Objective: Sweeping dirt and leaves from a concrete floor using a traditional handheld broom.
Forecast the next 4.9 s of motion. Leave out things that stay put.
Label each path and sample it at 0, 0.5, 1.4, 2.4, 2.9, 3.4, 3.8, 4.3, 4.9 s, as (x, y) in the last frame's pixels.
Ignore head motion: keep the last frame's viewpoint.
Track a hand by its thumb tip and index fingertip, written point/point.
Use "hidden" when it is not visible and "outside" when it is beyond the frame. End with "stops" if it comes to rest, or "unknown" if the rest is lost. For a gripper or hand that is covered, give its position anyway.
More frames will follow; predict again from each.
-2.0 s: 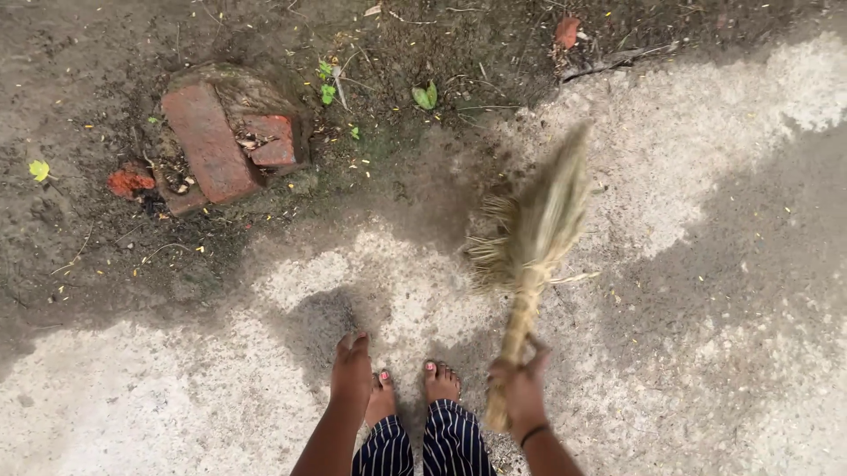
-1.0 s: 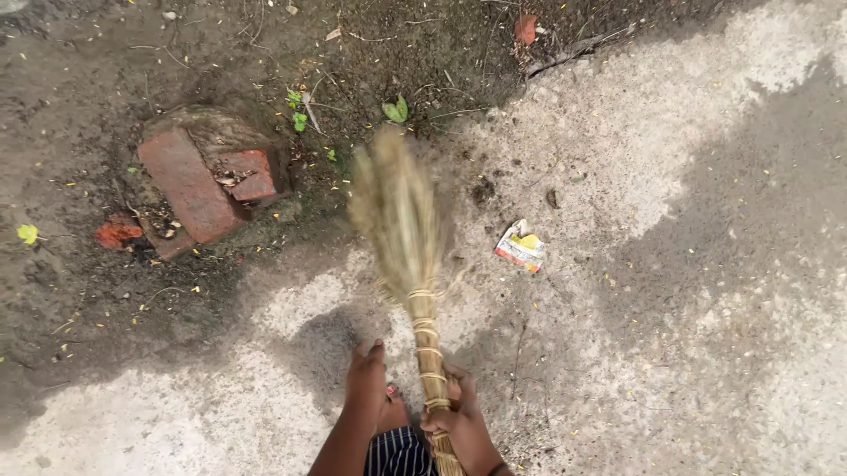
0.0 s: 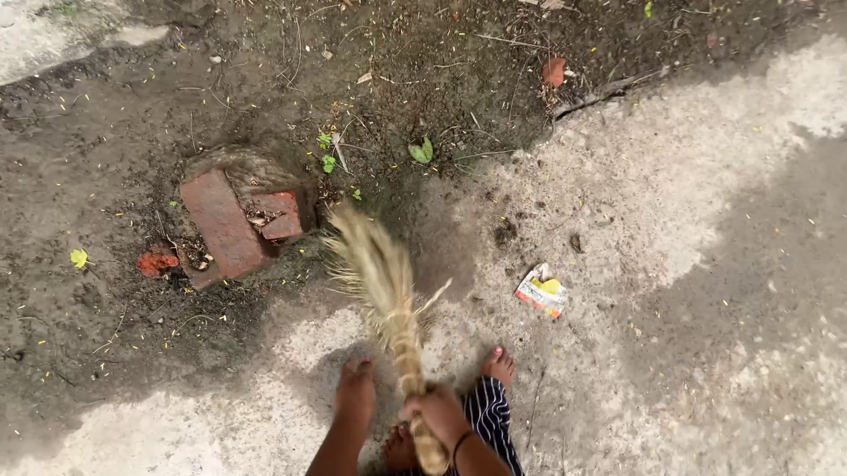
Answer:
straw hand broom: (400, 324) (571, 252) (545, 201) (583, 251) (623, 247) (488, 285) (644, 292) (639, 289) (565, 216)
left hand: (368, 358)/(357, 358) (456, 308)/(447, 309) (452, 261)/(441, 266) (488, 264)/(472, 269) (492, 276)/(475, 277) (472, 301)/(468, 308) (481, 310)/(473, 309) (499, 309)/(487, 309) (532, 258)/(514, 253)
right hand: (410, 406)/(410, 404) (543, 324)/(541, 320) (527, 276)/(559, 255) (560, 313)/(581, 303) (573, 328)/(589, 320) (480, 359)/(480, 357) (578, 359)/(596, 353) (607, 345)/(608, 341) (560, 304)/(565, 281)

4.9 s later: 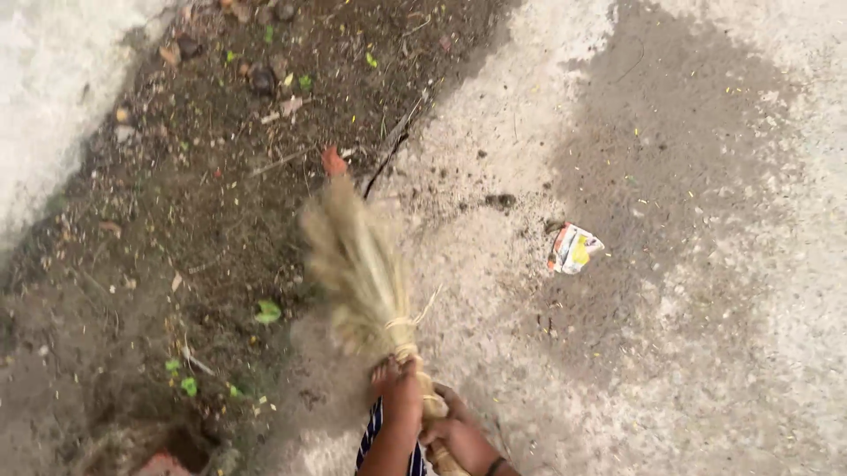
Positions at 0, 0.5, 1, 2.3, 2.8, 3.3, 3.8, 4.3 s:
straw hand broom: (397, 324) (495, 268) (535, 305) outside outside outside outside (567, 372)
left hand: (407, 359)/(396, 356) (383, 317)/(382, 328) (477, 347)/(474, 351) (537, 453)/(528, 446) (507, 447)/(498, 441) (481, 417)/(473, 410) (470, 373)/(463, 362) (525, 365)/(527, 325)
right hand: (430, 426)/(435, 380) (460, 359)/(488, 328) (483, 407)/(510, 373) outside outside (442, 467)/(438, 463) (377, 437)/(383, 454) (454, 393)/(473, 391)

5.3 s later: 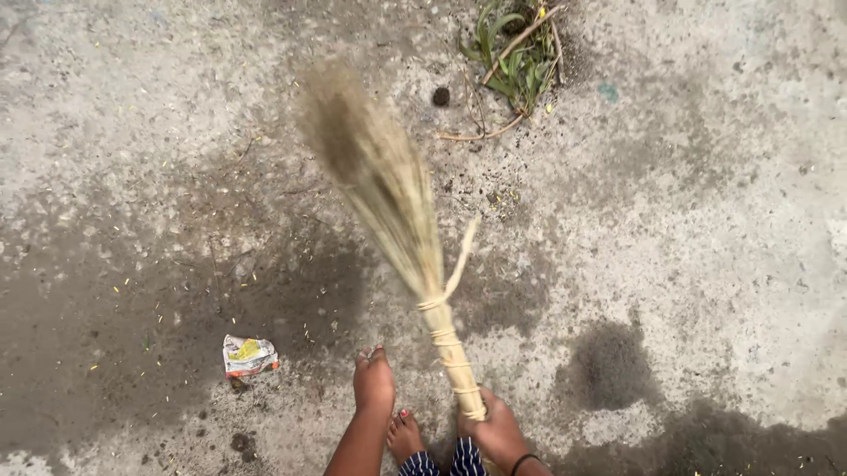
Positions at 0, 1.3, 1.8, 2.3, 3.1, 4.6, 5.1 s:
straw hand broom: (426, 284) (571, 226) (450, 210) (522, 202) (414, 170) (602, 118) (614, 116)
bunch of green leaves and stalks: (516, 53) (516, 53) (504, 50) (512, 20) (500, 33) outside outside
long curved twig: (483, 136) (483, 136) (366, 105) (204, 63) (185, 109) stops
dark round clod: (441, 97) (441, 97) (346, 115) (231, 138) (217, 181) stops
left hand: (377, 350)/(363, 353) (447, 256)/(429, 270) (429, 254)/(407, 268) (435, 235)/(420, 253) (431, 218)/(419, 236) (509, 140)/(490, 159) (515, 110)/(500, 130)
right hand: (464, 425)/(461, 395) (570, 336)/(582, 314) (487, 285)/(491, 277) (554, 317)/(554, 289) (478, 258)/(477, 243) (613, 176)/(612, 183) (638, 205)/(634, 193)

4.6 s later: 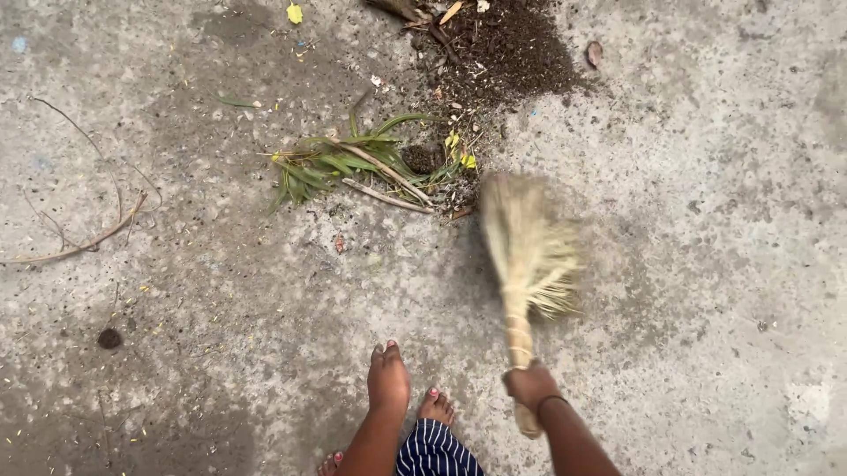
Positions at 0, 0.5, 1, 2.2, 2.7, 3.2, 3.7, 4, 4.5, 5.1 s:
straw hand broom: (516, 294) (527, 298) (396, 247) hidden (444, 234) (559, 217) (787, 312) (630, 244) (720, 240) (564, 202)
bunch of green leaves and stalks: (347, 164) (315, 138) (301, 149) (316, 139) (319, 139) (316, 150) stops
left hand: (392, 339)/(381, 342) (396, 312)/(391, 316) (377, 284)/(384, 291) (397, 283)/(401, 291) (413, 277)/(416, 283) (484, 254)/(474, 263) (597, 261)/(594, 269) (572, 254)/(566, 262) (571, 244)/(556, 256) (544, 219)/(533, 239)
right hand: (511, 380)/(518, 376) (525, 434)/(532, 405) (436, 350)/(440, 329) unknown

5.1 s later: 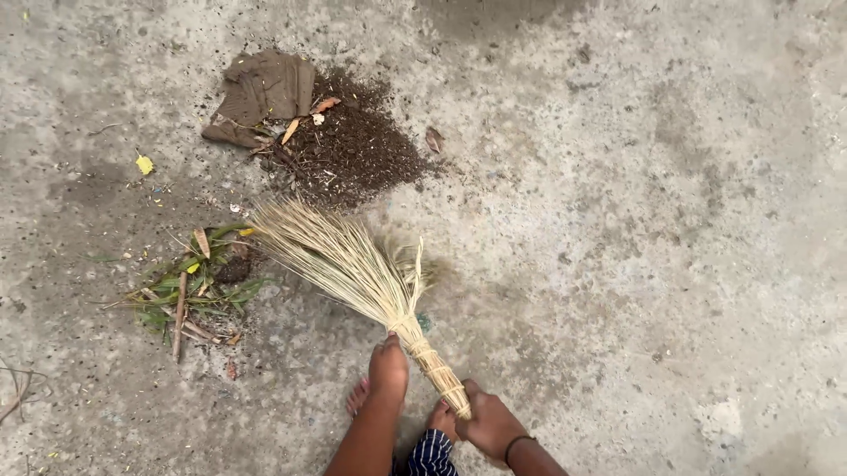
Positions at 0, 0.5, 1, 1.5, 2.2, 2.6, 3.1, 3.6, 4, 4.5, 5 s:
straw hand broom: (397, 320) (504, 245) (262, 234) (431, 168) (214, 223) (324, 190) (372, 183) (264, 228) (328, 194) (524, 230) (333, 232)
pile of dark soil: (355, 148) (355, 148) (340, 133) (320, 145) (307, 136) (218, 186) (250, 173) (216, 151) (193, 180) stops
left hand: (390, 334)/(393, 346) (368, 302)/(368, 299) (284, 284)/(298, 284) (280, 279)/(305, 286) (261, 285)/(274, 285) (271, 264)/(287, 268) (291, 273)/(305, 277) (269, 266)/(281, 268) (317, 271)/(333, 276) (366, 271)/(371, 276) (313, 264)/(323, 270)
right hand: (462, 425)/(465, 399) (496, 353)/(516, 331) (314, 313)/(320, 293) (442, 284)/(449, 263) (285, 266)/(292, 250) (399, 273)/(398, 236) (391, 247)/(403, 244) (340, 296)/(343, 272) (384, 300)/(384, 273) (509, 309)/(517, 312) (412, 331)/(408, 297)

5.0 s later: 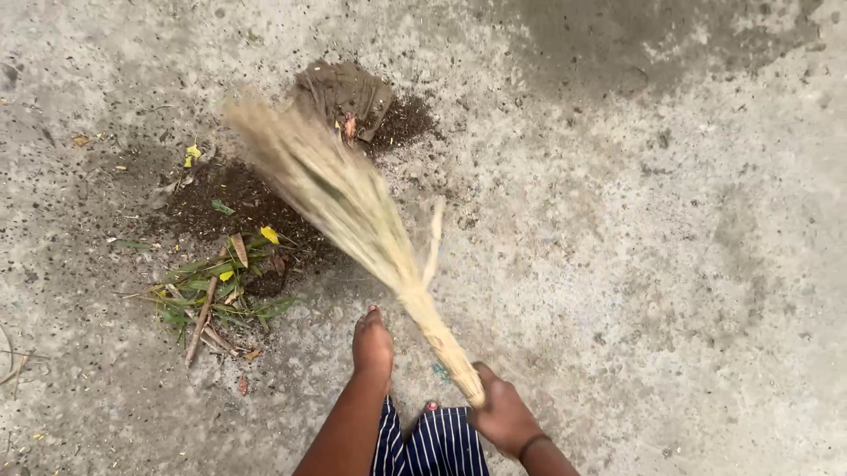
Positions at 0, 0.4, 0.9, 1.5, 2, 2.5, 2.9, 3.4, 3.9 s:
straw hand broom: (405, 284) (489, 280) (431, 274) (210, 298) (288, 211) (494, 119) (340, 144) (455, 103) (365, 150)
pile of dark soil: (251, 205) (251, 205) (251, 205) (249, 190) (232, 180) (232, 180) (251, 171) (246, 151) (251, 155)
brown rag: (344, 99) (344, 99) (344, 99) (344, 99) (344, 99) (344, 99) (326, 101) (315, 93) (315, 93)
left hand: (374, 309)/(378, 312) (372, 309)/(384, 319) (323, 324)/(339, 326) (217, 347)/(231, 352) (242, 293)/(267, 297) (297, 234)/(315, 243) (300, 210)/(313, 220) (291, 196)/(306, 207) (321, 212)/(341, 226)
right hand: (476, 413)/(472, 371) (496, 368)/(507, 354) (467, 405)/(476, 359) (276, 365)/(280, 353) (341, 331)/(342, 299) (493, 226)/(501, 218) (382, 209)/(387, 201) (494, 218)/(505, 190) (424, 224)/(426, 212)

